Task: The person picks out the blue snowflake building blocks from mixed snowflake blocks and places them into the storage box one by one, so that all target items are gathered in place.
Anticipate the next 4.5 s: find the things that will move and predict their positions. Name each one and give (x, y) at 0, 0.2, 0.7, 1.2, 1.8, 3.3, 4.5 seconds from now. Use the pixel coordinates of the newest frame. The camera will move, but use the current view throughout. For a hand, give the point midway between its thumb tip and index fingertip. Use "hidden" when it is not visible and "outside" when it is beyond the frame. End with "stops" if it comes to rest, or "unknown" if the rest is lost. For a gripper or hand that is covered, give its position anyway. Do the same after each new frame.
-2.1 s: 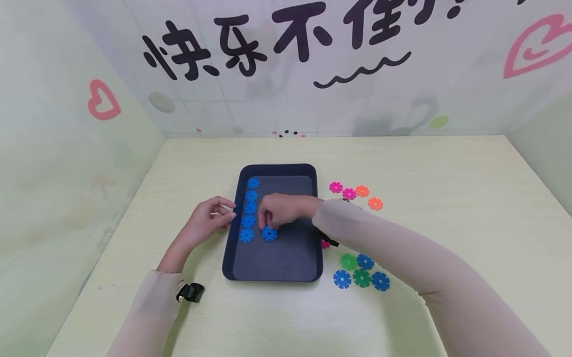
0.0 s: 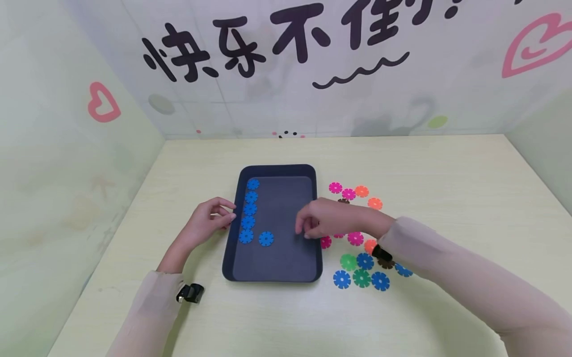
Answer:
right hand: (303, 238) (317, 245) (345, 256) (362, 262) (367, 265) (369, 266) (361, 257)

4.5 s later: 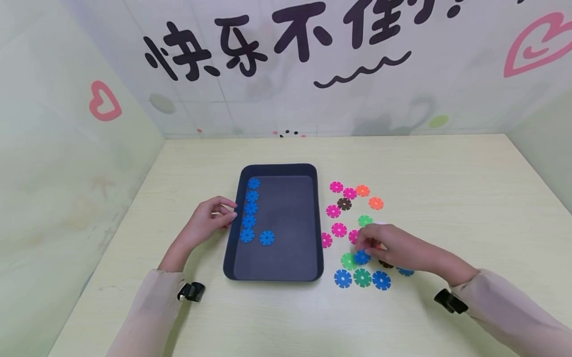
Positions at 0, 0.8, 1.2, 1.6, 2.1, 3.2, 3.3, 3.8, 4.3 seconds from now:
blue snowflake block: (362, 257) (333, 241) (311, 233) (294, 225) (277, 213) (259, 212) (262, 214) (267, 218) (268, 221)
right hand: (363, 256) (332, 240) (309, 232) (292, 221) (272, 209) (259, 205) (261, 208) (265, 213) (264, 215)

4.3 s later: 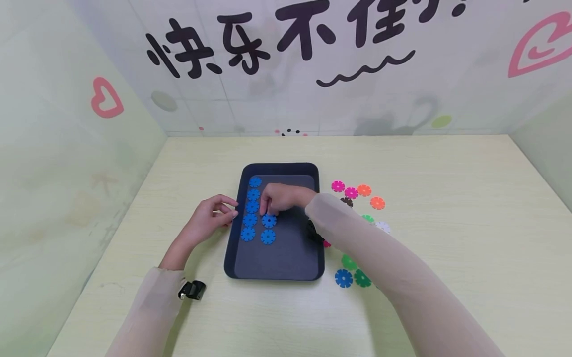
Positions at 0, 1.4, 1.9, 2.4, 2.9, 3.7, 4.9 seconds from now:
right hand: (266, 214) (301, 224) (328, 239) (342, 265) (344, 282) (345, 282) (345, 289)

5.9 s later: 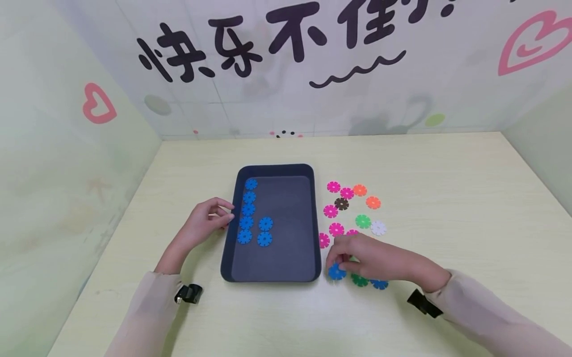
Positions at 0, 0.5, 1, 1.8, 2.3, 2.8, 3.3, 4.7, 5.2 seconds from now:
blue snowflake block: (337, 272) (324, 248) (303, 239) (273, 210) (263, 198) (257, 197) (263, 206) (267, 209) (267, 209)
right hand: (336, 276) (323, 251) (301, 238) (270, 205) (260, 191) (258, 191) (262, 200) (263, 195) (279, 198)

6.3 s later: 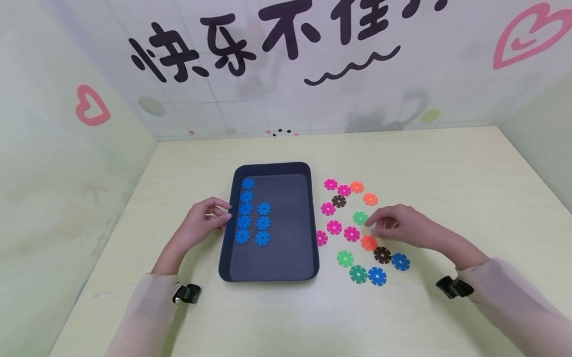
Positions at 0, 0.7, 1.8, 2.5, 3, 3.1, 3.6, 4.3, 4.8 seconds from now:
blue snowflake block: (400, 262) (400, 262) (401, 260) (402, 259) (402, 257) (402, 256) (399, 252) (381, 237) (359, 225)
right hand: (373, 234) (398, 254) (401, 262) (402, 263) (402, 262) (402, 260) (400, 257) (383, 242) (362, 231)

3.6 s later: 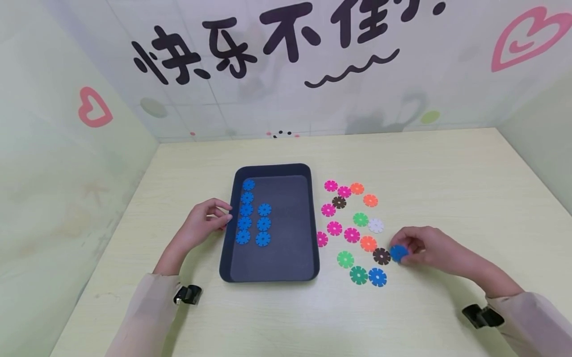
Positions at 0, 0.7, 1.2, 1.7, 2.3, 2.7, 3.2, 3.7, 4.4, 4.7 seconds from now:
blue snowflake block: (399, 253) (381, 237) (359, 225) (330, 217) (305, 206) (291, 196) (274, 184) (265, 185) (262, 188) (262, 193)
right hand: (399, 257) (382, 243) (361, 231) (330, 222) (304, 208) (289, 197) (273, 183) (264, 180) (263, 183) (262, 187)

